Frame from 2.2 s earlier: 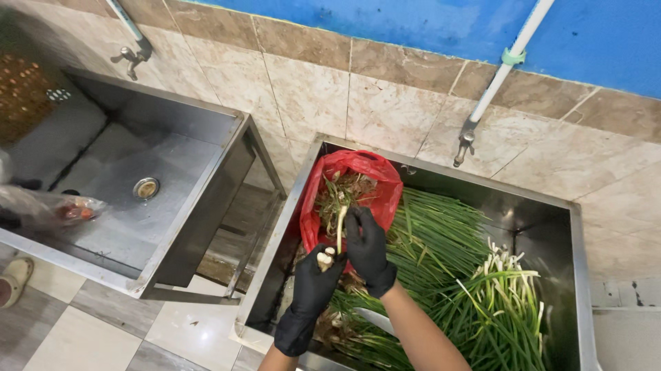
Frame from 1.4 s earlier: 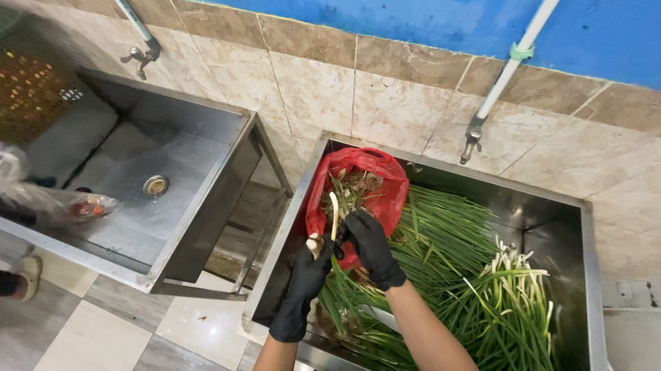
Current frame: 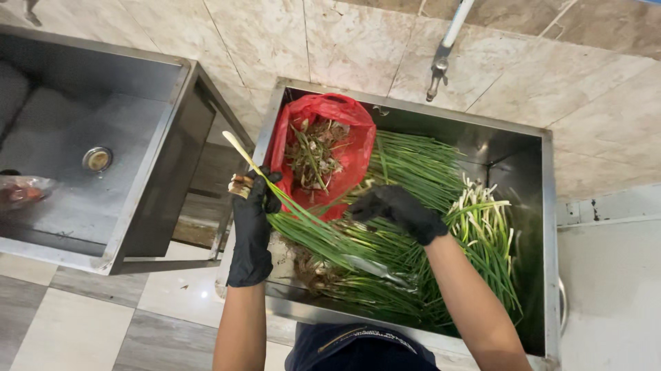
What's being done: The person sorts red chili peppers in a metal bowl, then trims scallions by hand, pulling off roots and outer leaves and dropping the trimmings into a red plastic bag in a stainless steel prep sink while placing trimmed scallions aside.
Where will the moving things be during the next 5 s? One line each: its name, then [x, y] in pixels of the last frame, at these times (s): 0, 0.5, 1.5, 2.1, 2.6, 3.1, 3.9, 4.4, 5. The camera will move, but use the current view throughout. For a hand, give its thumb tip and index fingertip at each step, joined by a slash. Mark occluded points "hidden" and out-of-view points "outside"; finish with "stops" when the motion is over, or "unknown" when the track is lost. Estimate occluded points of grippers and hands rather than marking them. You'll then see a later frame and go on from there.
bunch of untrimmed scallions: [289, 227] [288, 225] [336, 233] [319, 225] [307, 235] [289, 258] [295, 227] [301, 223] [302, 227]
double-stemmed scallion: hidden hidden hidden [347, 196] [327, 205] [290, 226] [295, 192] [301, 195] [303, 204]
left hand: [262, 178]/[264, 171] [258, 181]/[261, 173] [333, 200]/[345, 179] [337, 192]/[340, 182] [327, 191]/[334, 192] [284, 208]/[295, 211] [275, 170]/[284, 165] [275, 169]/[288, 169] [290, 185]/[293, 176]
right hand: [373, 189]/[356, 201] [396, 188]/[380, 200] [436, 238]/[437, 226] [351, 192]/[351, 189] [348, 175]/[344, 176] [318, 125]/[332, 110] [367, 213]/[360, 198] [363, 242]/[361, 234] [361, 233]/[361, 220]

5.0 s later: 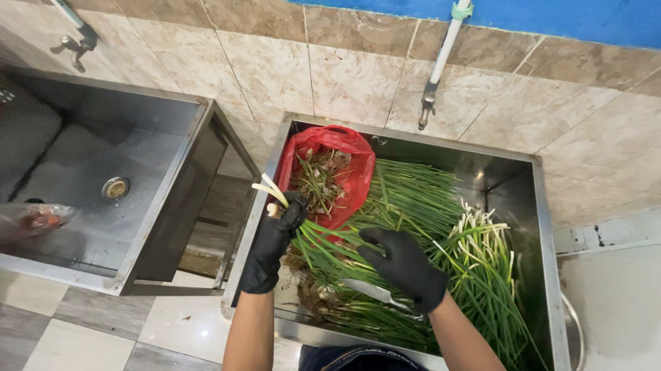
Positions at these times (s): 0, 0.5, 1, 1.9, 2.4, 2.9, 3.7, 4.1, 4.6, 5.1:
bunch of untrimmed scallions: [307, 247] [308, 257] [244, 274] [327, 231] [299, 233] [266, 243] [318, 261] [365, 236] [354, 229] [334, 248]
double-stemmed scallion: [308, 225] [316, 230] [239, 245] [333, 196] [304, 202] [257, 216] [411, 232] hidden hidden hidden
scallion with white stem: hidden hidden hidden hidden hidden hidden hidden hidden [377, 213] [347, 206]
left hand: [296, 207]/[299, 199] [317, 215]/[320, 215] [214, 226]/[221, 227] [316, 173]/[323, 180] [278, 177]/[288, 186] [224, 190]/[237, 202] [321, 210]/[327, 200] [365, 195]/[370, 197] [342, 194]/[353, 194] [349, 207]/[353, 206]
right hand: [362, 250]/[363, 238] [349, 235]/[349, 232] [324, 176]/[324, 169] [375, 198]/[364, 185] [370, 281]/[362, 273] [351, 277]/[346, 275] [405, 238]/[403, 231] [376, 267]/[390, 232] [378, 215]/[372, 207] [355, 211]/[351, 210]

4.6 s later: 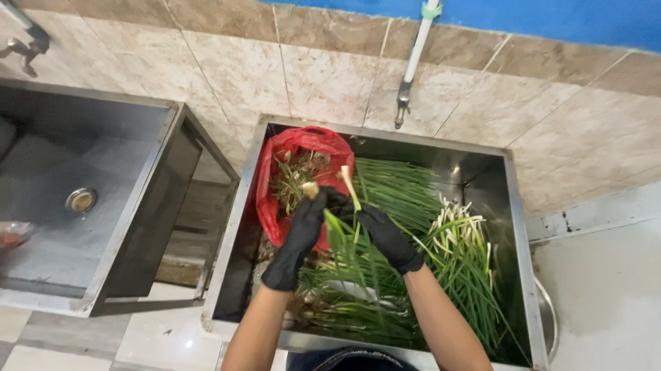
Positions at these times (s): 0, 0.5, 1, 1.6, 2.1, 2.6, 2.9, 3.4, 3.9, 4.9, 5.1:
bunch of untrimmed scallions: [335, 229] [316, 249] [278, 268] [268, 252] [263, 249] [255, 256] [237, 302] [212, 304] [294, 272] [317, 247] [313, 253]
scallion with white stem: [357, 211] [327, 206] [289, 236] [282, 211] [272, 202] [254, 216] [235, 261] [200, 267] [361, 229] hidden hidden
thick scallion: hidden hidden hidden hidden hidden hidden hidden hidden hidden [357, 217] [337, 214]
left hand: [322, 194]/[333, 193] [329, 207]/[333, 206] [288, 242]/[290, 244] [265, 200]/[264, 201] [251, 190]/[252, 194] [242, 212]/[247, 217] [220, 257]/[220, 260] [188, 264]/[186, 263] [298, 225]/[300, 213] [335, 224]/[336, 212] [331, 220]/[334, 215]
right hand: [358, 213]/[352, 205] [336, 210]/[331, 209] [329, 147]/[323, 153] [313, 212]/[292, 224] [332, 266]/[334, 227] [314, 272]/[314, 260] [296, 320]/[288, 308] [320, 234]/[316, 230] [357, 235]/[352, 238] [353, 220]/[358, 207] [340, 236]/[339, 225]

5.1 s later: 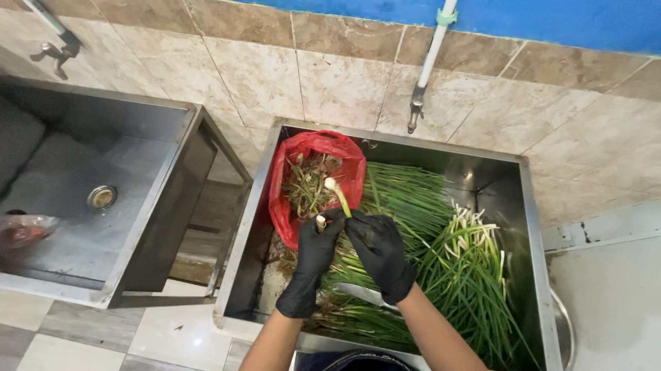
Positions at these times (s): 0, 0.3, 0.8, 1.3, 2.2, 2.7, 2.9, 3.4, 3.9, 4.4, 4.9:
bunch of untrimmed scallions: [324, 253] [325, 249] [322, 250] [317, 222] [314, 216] [320, 219] [317, 217] [321, 217] [322, 220] [337, 235] [311, 251]
thick scallion: [348, 214] [346, 216] [344, 218] [337, 198] [332, 190] [334, 190] [333, 186] [338, 192] [336, 191] [346, 198] [325, 221]
long green scallion leaf: hidden hidden hidden hidden hidden hidden hidden hidden hidden [409, 227] [407, 131]
left hand: [343, 220]/[345, 216] [344, 220]/[348, 214] [338, 209]/[345, 204] [337, 186]/[335, 191] [325, 186]/[335, 180] [330, 197]/[334, 187] [327, 192]/[329, 180] [333, 192]/[338, 186] [331, 193]/[337, 184] [346, 210]/[348, 201] [324, 228]/[333, 221]
right hand: [351, 235]/[350, 225] [353, 236]/[350, 224] [345, 223]/[352, 206] [349, 181]/[346, 188] [404, 204]/[402, 194] [422, 197]/[416, 201] [396, 230]/[391, 225] [366, 266]/[360, 264] [408, 239]/[391, 227] [442, 208]/[434, 228] [464, 105]/[452, 128]

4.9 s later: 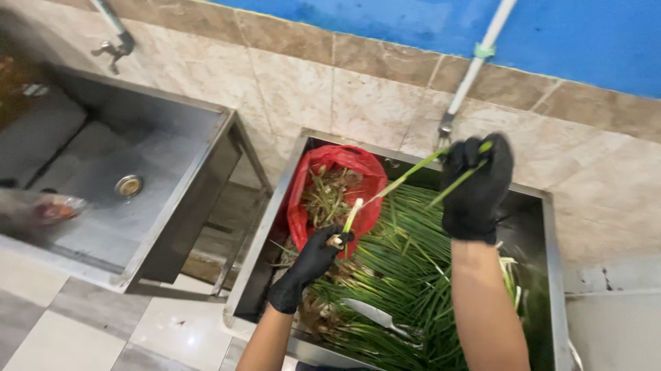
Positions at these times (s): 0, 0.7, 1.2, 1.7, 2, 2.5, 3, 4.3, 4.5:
bunch of untrimmed scallions: [326, 263] [312, 276] [316, 272] [295, 262] [304, 246] [288, 228] [262, 257] hidden hidden
thick scallion: [344, 235] [320, 251] [322, 250] [298, 248] [315, 222] [301, 215] [258, 240] hidden hidden
long thin scallion: hidden hidden hidden hidden hidden hidden hidden [355, 279] [367, 267]
left hand: [342, 241]/[351, 235] [317, 242]/[328, 248] [325, 236]/[336, 244] [291, 224]/[298, 227] [311, 199]/[310, 198] [296, 181]/[303, 183] [245, 218]/[251, 221] [349, 250]/[363, 243] [358, 229]/[367, 230]
right hand: [499, 137]/[484, 158] [312, 230]/[313, 227] [339, 208]/[338, 214] [330, 187]/[327, 182] [326, 221]/[307, 223] [376, 257]/[358, 262] [378, 270]/[377, 270] [438, 297]/[454, 278] [368, 286]/[370, 267]

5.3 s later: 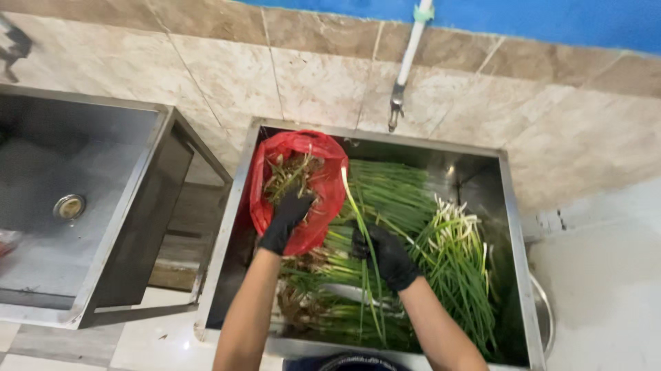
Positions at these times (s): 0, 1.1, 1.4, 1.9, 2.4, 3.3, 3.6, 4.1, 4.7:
long thin scallion: [366, 235] [310, 202] [296, 211] [302, 206] [297, 212] [308, 239] [261, 246] [260, 249] [469, 302]
left hand: [323, 186]/[320, 181] [291, 175]/[299, 173] [271, 171]/[292, 168] [302, 199]/[313, 186] [296, 204]/[306, 200] [303, 238]/[306, 230] [256, 248]/[256, 242] [254, 244]/[262, 237] [348, 323]/[346, 306]
right hand: [366, 228]/[347, 225] [373, 257]/[357, 259] [349, 270]/[338, 268] [364, 242]/[361, 240] [379, 222]/[376, 229] [332, 221]/[334, 232] [355, 151]/[347, 169] [295, 239]/[290, 221] [482, 317]/[485, 306]

